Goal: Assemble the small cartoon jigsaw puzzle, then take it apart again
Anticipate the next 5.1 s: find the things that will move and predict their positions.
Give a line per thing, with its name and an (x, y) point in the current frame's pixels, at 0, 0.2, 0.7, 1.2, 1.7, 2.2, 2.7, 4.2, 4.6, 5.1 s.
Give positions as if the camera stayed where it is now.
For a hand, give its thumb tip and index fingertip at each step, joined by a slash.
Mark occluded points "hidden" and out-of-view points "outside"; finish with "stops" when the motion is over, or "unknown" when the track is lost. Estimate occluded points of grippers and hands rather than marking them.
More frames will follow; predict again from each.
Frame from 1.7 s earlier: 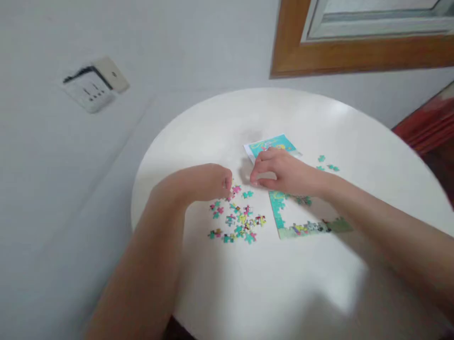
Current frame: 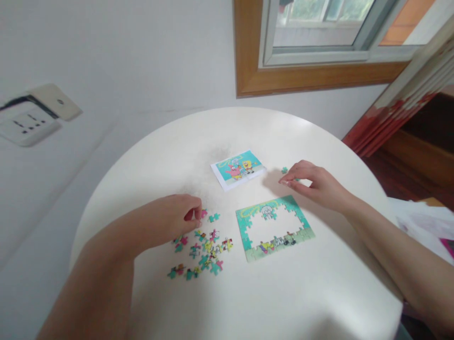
left hand: (196, 221)/(189, 226) (198, 222)/(188, 226) (195, 223)/(187, 227) (194, 224)/(190, 228) (195, 229)/(193, 230) (196, 226)/(193, 230) (196, 226)/(192, 230) (204, 269)/(205, 259) (203, 274)/(201, 263) (201, 270)/(202, 264)

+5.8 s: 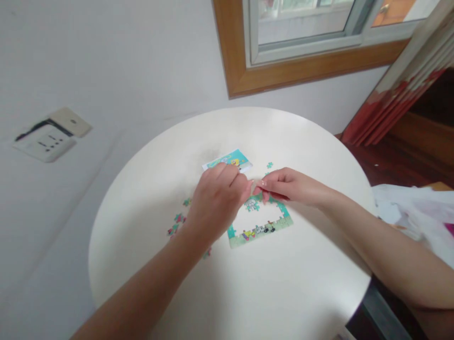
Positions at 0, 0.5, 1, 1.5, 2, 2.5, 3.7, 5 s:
teal and yellow jigsaw piece: hidden hidden (264, 193) (277, 195) (276, 206) (277, 212) (276, 203) (273, 205)
left hand: (248, 184)/(239, 191) (267, 184)/(263, 181) (260, 196)/(258, 199) (263, 217)/(267, 218) (277, 251)/(281, 224) (268, 233)/(273, 213) (271, 229)/(273, 208) (268, 231)/(268, 209)
right hand: (260, 186)/(264, 202) (260, 167)/(269, 186) (265, 194)/(275, 201) (280, 195)/(290, 202) (276, 207)/(283, 209) (280, 194)/(285, 196) (286, 198)/(278, 202) (281, 207)/(278, 203)

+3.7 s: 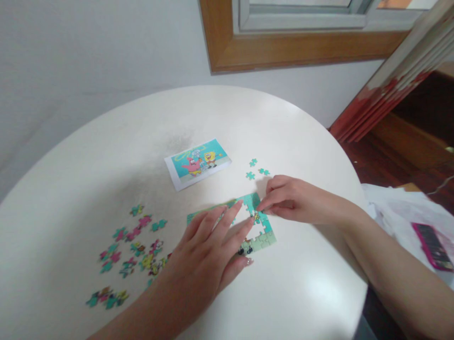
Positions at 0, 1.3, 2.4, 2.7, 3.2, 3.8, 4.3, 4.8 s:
left hand: (247, 253)/(253, 223) (243, 257)/(246, 224) (243, 256)/(248, 228) stops
right hand: (269, 211)/(259, 216) (263, 222)/(259, 217) (266, 210)/(263, 214) (268, 216)/(262, 220) (260, 227)/(255, 224) stops

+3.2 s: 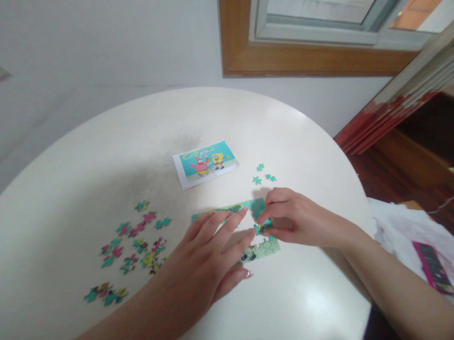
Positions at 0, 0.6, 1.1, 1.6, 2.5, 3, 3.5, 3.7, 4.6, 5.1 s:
right hand: (266, 233)/(261, 229) (266, 232)/(262, 227) (267, 228)/(263, 230) (266, 230)/(261, 227) (267, 230)/(261, 227) (266, 230)/(260, 228) (267, 229)/(260, 227) (266, 229)/(260, 229) (268, 238)/(264, 235) (275, 224)/(269, 228)

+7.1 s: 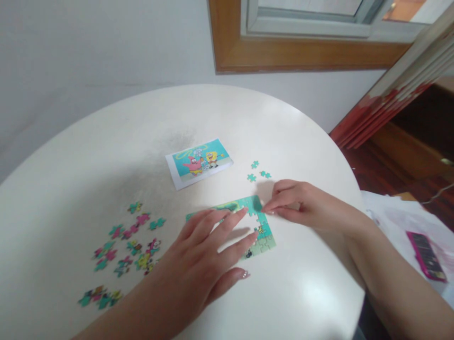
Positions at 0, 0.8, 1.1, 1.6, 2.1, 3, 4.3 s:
left hand: (241, 265)/(253, 239) (246, 259)/(258, 237) outside unknown
right hand: (272, 214)/(262, 218) (270, 198)/(263, 202) (274, 195)/(264, 197) (270, 197)/(264, 196) (270, 196)/(265, 197) (273, 192)/(266, 193) (268, 195)/(265, 194)

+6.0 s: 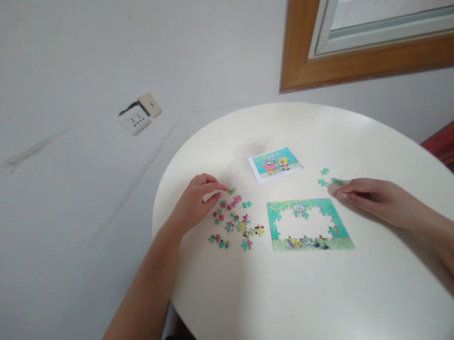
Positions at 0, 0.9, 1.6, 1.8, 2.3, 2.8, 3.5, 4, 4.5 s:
left hand: (220, 194)/(229, 191) (210, 191)/(214, 189) (212, 206)/(215, 202) (215, 208)/(218, 204) (228, 205)/(234, 203) (228, 206)/(234, 204) (232, 225)/(238, 223) (229, 220)/(239, 218) (208, 235)/(211, 228)

